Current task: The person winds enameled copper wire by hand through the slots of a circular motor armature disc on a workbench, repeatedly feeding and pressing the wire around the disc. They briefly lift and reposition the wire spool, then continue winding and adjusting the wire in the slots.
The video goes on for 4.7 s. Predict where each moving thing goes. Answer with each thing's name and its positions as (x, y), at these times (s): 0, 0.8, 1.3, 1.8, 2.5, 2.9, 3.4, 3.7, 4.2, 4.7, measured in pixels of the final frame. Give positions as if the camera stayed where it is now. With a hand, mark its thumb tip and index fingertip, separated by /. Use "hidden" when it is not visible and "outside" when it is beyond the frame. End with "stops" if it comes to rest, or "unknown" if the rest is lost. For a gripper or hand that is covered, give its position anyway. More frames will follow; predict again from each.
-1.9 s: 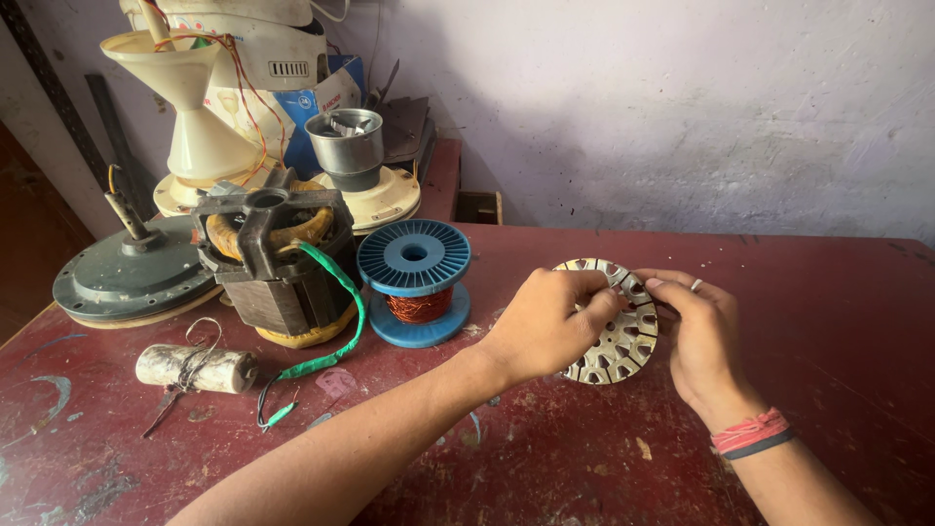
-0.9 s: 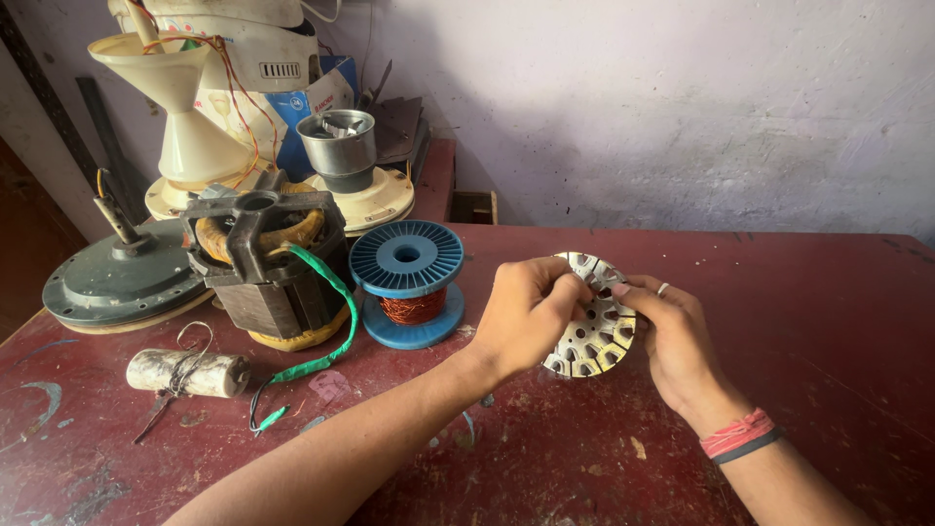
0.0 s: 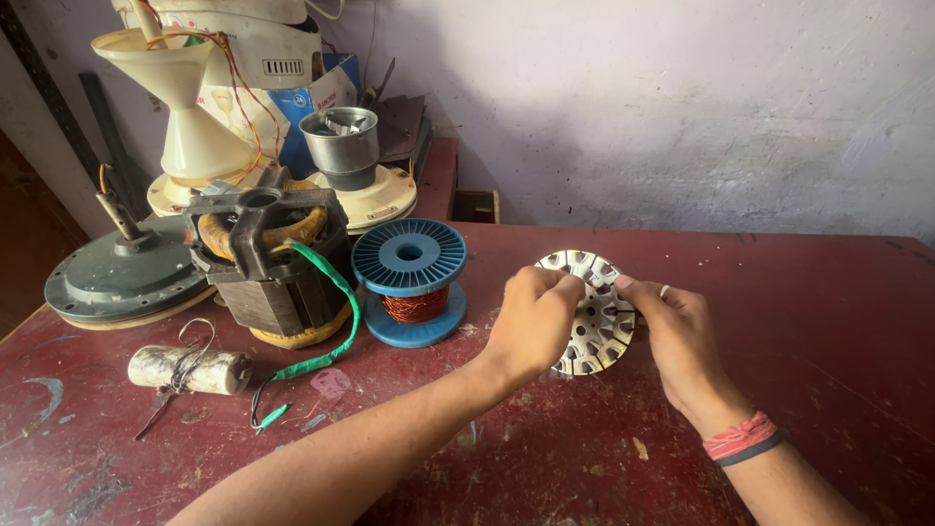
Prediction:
slotted metal armature disc with shaft: (579, 313) (587, 315) (588, 314) (584, 312) (570, 299) (546, 287) (566, 300) (561, 300) (575, 308) (575, 309)
left hand: (568, 283)/(570, 320) (587, 299)/(594, 329) (605, 305)/(586, 348) (584, 280)/(533, 312) (568, 308)/(581, 254) (540, 268)/(553, 252) (552, 285)/(565, 270) (547, 283)/(560, 262) (568, 286)/(576, 278) (570, 291)/(579, 282)
right hand: (630, 286)/(611, 295) (617, 294)/(607, 297) (611, 295)/(605, 301) (623, 287)/(608, 296) (618, 301)/(600, 301) (605, 296)/(610, 268) (603, 292)/(597, 267) (603, 290)/(601, 267) (605, 297)/(595, 288) (600, 298)/(593, 287)

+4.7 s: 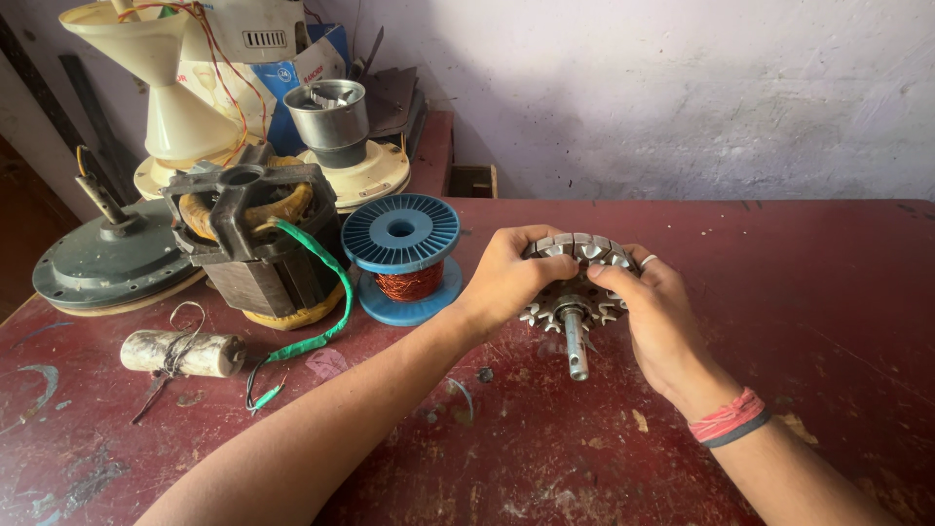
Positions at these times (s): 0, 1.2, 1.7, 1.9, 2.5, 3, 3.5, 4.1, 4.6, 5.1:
slotted metal armature disc with shaft: (574, 283) (575, 279) (577, 285) (580, 287) (602, 286) (606, 284) (602, 284) stops
left hand: (569, 265)/(578, 255) (574, 259)/(576, 261) (573, 243)/(563, 255) (583, 249)/(562, 265) (596, 288)/(572, 267) (572, 294)/(586, 305) (615, 521)/outside (608, 263)/(565, 279) (580, 293)/(586, 283) (610, 378)/(585, 383)
right hand: (600, 271)/(593, 260) (604, 267)/(607, 248) (624, 257)/(610, 254) (612, 271)/(605, 260) (635, 266)/(615, 255) (643, 263)/(621, 246) (644, 261)/(630, 229) (630, 257)/(621, 223) stops

